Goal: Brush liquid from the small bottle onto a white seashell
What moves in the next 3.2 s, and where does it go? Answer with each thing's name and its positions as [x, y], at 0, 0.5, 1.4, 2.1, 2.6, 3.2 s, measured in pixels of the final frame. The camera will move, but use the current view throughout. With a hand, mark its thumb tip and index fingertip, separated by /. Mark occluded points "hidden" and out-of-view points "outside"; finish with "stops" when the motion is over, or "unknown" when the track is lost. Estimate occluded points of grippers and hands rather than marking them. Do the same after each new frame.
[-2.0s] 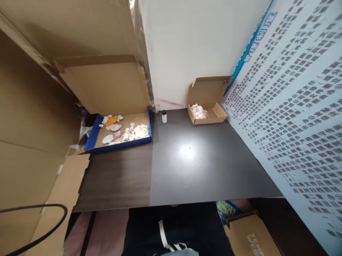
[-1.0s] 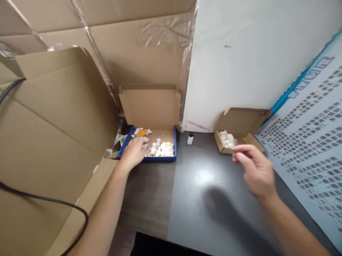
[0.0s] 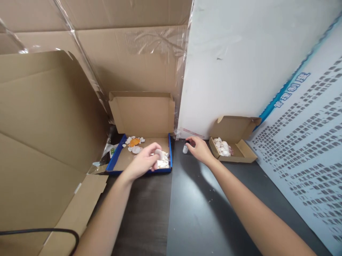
white scallop seashell: [158, 154] [196, 188] [201, 194] hidden hidden hidden
left hand: [161, 158]/[161, 155] [197, 193]/[204, 182] [197, 191]/[210, 190] [190, 153]/[182, 147] [193, 152]/[190, 155] [192, 153]/[191, 149]
right hand: [187, 144]/[186, 141] [186, 145]/[184, 142] [186, 146]/[183, 141] [188, 146]/[186, 143] [190, 148]/[190, 147] [196, 150]/[188, 150]

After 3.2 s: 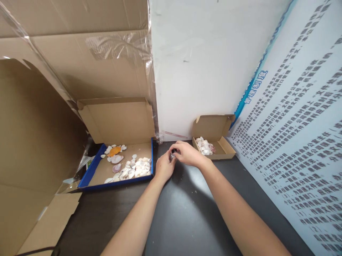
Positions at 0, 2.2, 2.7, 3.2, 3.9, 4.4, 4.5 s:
black bottle cap with brush: [174, 151] [175, 152] [176, 152] [179, 153] [182, 150] [186, 147] [186, 147]
left hand: [174, 157]/[174, 152] [177, 158]/[174, 160] [178, 158]/[174, 160] [179, 161]/[177, 161] stops

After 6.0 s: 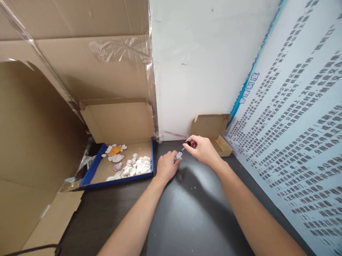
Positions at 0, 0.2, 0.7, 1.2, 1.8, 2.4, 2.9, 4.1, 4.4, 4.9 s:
small clear bottle: [178, 156] [177, 156] [176, 155] [177, 155] [176, 155] [174, 151] stops
black bottle cap with brush: [188, 144] [187, 145] [188, 144] [189, 144] [186, 146] [203, 155] [206, 159] [194, 170] stops
left hand: [180, 158]/[177, 158] [180, 157]/[176, 157] [178, 157]/[175, 156] [179, 157]/[176, 156] [179, 157]/[176, 157] [176, 152]/[173, 150] [175, 156]/[170, 151] [178, 178]/[177, 178] [177, 177]/[175, 179] [177, 176]/[175, 181]
right hand: [185, 145]/[186, 146] [183, 146]/[186, 148] [184, 145]/[187, 147] [185, 145]/[188, 147] [183, 147]/[185, 148] [198, 154]/[198, 153] [202, 157]/[200, 157] [192, 172]/[192, 171] stops

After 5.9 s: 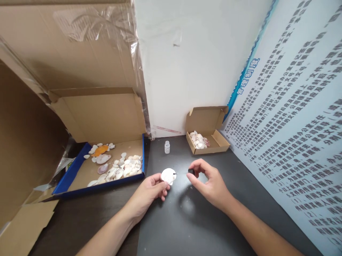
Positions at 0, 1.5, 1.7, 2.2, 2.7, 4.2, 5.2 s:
white scallop seashell: [168, 176] [169, 177] [169, 178] [170, 178] [170, 179] [170, 182] [171, 183]
black bottle cap with brush: [191, 172] [188, 175] [189, 177] [192, 173] [187, 180] [190, 174] [192, 172]
left hand: [172, 183]/[171, 183] [173, 183]/[172, 183] [173, 183]/[171, 184] [172, 183]/[170, 187] [173, 184]/[170, 188] stops
right hand: [188, 175]/[189, 173] [187, 178]/[188, 175] [187, 179]/[188, 176] [188, 176]/[191, 173] [185, 182]/[186, 178] [187, 178]/[189, 174] [189, 172]/[191, 172]

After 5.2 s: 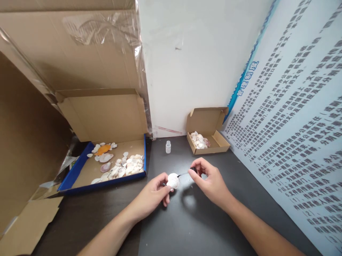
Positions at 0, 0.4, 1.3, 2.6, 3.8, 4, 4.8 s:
white scallop seashell: [173, 181] [173, 182] [173, 183] [174, 185] [173, 182] [173, 181] [169, 175]
black bottle cap with brush: [193, 171] [192, 171] [188, 177] [192, 175] [190, 179] [190, 178] [186, 172]
left hand: [175, 186]/[171, 189] [176, 186]/[171, 189] [174, 187]/[171, 190] [176, 186]/[172, 189] [177, 188]/[169, 190] [176, 187]/[169, 189] [171, 181]/[166, 179]
right hand: [189, 171]/[192, 171] [188, 172]/[191, 171] [186, 178]/[189, 176] [187, 177]/[190, 174] [186, 180]/[189, 177] [187, 179]/[189, 176] [186, 178]/[185, 173]

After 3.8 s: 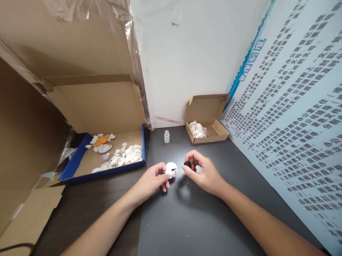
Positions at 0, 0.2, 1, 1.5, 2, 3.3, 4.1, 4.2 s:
white scallop seashell: [171, 169] [171, 168] [167, 163] [167, 163] [166, 162] [162, 160] stops
black bottle cap with brush: [188, 166] [188, 165] [184, 159] [182, 164] [182, 160] [182, 164] [181, 166] [184, 162]
left hand: [175, 174]/[167, 176] [174, 173]/[167, 176] [169, 168]/[164, 167] [170, 169]/[167, 168] [169, 168]/[166, 169] [166, 166]/[165, 162] stops
right hand: [184, 167]/[187, 164] [184, 166]/[187, 163] [183, 165]/[182, 160] [183, 165]/[182, 163] [183, 163]/[182, 162] [185, 167]/[180, 166] [184, 169]/[181, 167] [186, 167]/[183, 165]

